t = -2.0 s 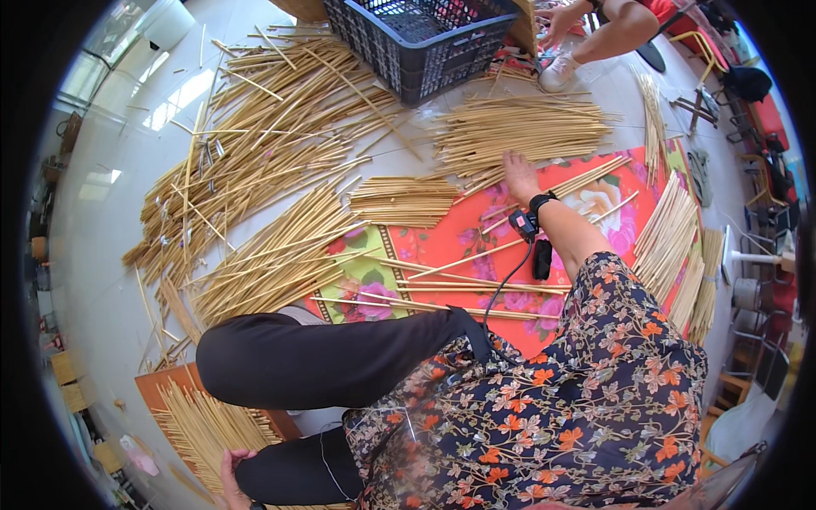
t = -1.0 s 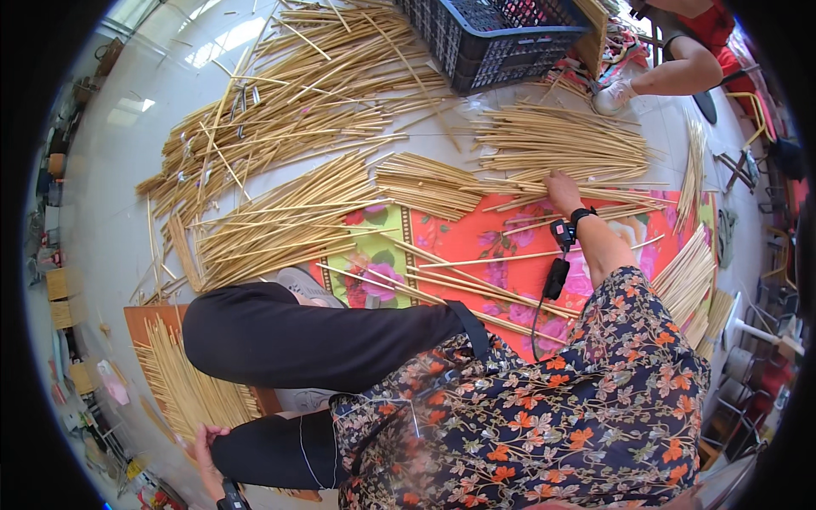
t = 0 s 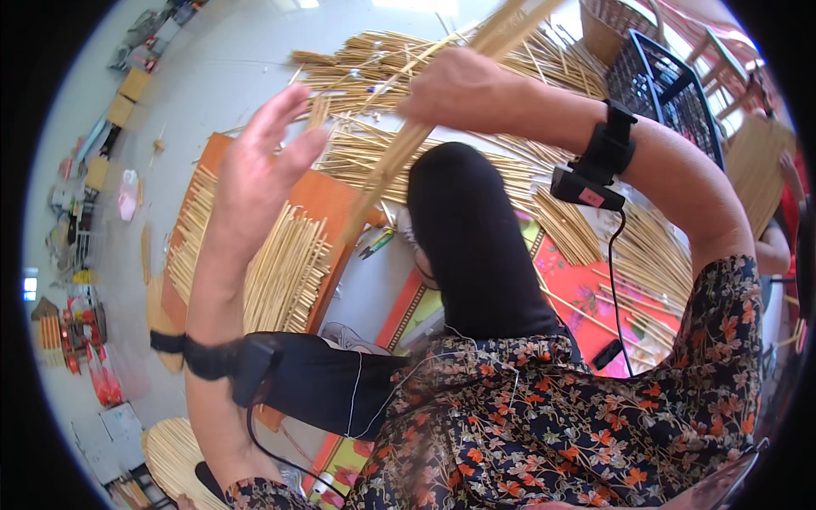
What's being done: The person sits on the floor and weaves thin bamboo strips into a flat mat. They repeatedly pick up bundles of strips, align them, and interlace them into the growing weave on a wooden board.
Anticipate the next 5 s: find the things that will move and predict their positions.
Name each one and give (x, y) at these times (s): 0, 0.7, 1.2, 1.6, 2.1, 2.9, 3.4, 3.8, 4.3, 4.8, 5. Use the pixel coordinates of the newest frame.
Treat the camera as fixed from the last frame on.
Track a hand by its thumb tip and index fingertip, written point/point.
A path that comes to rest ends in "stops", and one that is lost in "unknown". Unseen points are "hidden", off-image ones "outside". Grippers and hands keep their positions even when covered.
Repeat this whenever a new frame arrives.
bundle of bamboo strips: (440, 99) (260, 235) (277, 259) (281, 243) (291, 236) (338, 229) (314, 233) (322, 241) (333, 230) (349, 233) (349, 228)
left hand: (322, 134)/(303, 94) (297, 231)/(294, 234) (344, 272)/(333, 257) (355, 273)/(339, 248) (354, 259)/(352, 254) (384, 267)/(385, 276) (359, 264)/(360, 267) (363, 265)/(367, 271) (371, 269)/(374, 273) (387, 273)/(387, 274) (389, 274)/(389, 276)
right hand: (427, 113)/(430, 111) (299, 260)/(287, 195) (261, 324)/(247, 287) (265, 314)/(257, 294) (287, 306)/(266, 265) (162, 191)/(185, 171) unknown

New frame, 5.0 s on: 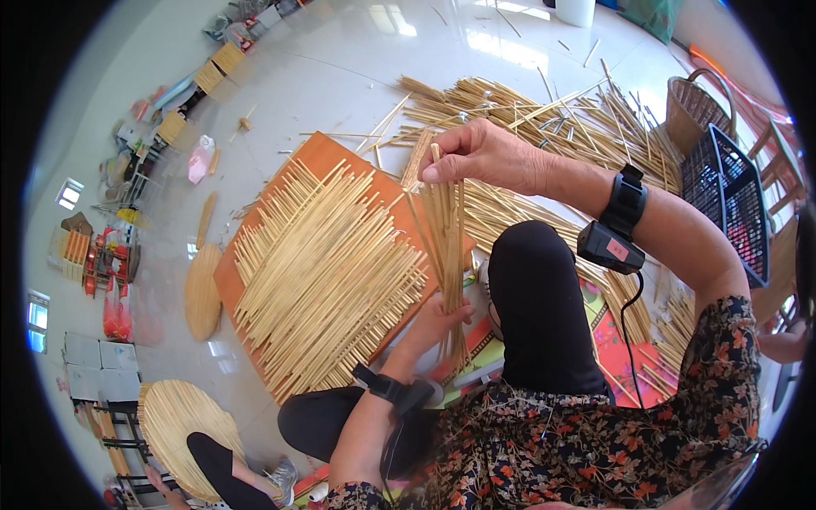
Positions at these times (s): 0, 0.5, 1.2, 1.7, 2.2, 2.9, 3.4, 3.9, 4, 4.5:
bundle of bamboo strips: (449, 261) (451, 273) (442, 264) (419, 285) (424, 283) (400, 270) (376, 268) (298, 273) (290, 272) (275, 272)
single bamboo strip: (441, 210) (500, 121) (636, 253) hidden hidden hidden hidden hidden hidden hidden
left hand: (472, 308)/(470, 310) (467, 302)/(466, 301) (466, 296)/(464, 298) (461, 304)/(455, 304) (458, 309)/(451, 309) (450, 298)/(444, 298) (427, 285)/(428, 293) (256, 249)/(276, 266) (245, 251)/(264, 266) (236, 255)/(251, 263)
right hand: (421, 174)/(426, 180) outside (658, 230)/(648, 230) (603, 183)/(599, 189) (436, 229)/(420, 202) (387, 315)/(373, 276) (388, 279)/(387, 247) (415, 309)/(406, 279) (416, 304)/(408, 280) (410, 300)/(416, 294)

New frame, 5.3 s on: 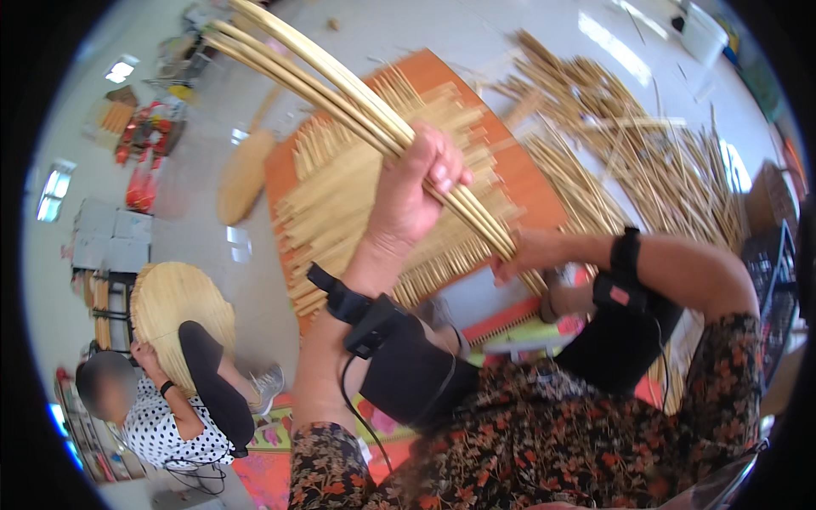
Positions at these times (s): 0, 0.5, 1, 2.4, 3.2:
bundle of bamboo strips: (402, 147) (499, 247) (508, 246) (385, 167) (382, 159)
left hand: (429, 128)/(436, 155) (536, 276)/(521, 273) (537, 275)/(531, 247) (320, 137)/(341, 157) (311, 143)/(332, 142)
right hand: (504, 283)/(501, 273) (515, 303)/(498, 283) (528, 304)/(496, 278) (545, 218)/(551, 212) (535, 199)/(541, 192)

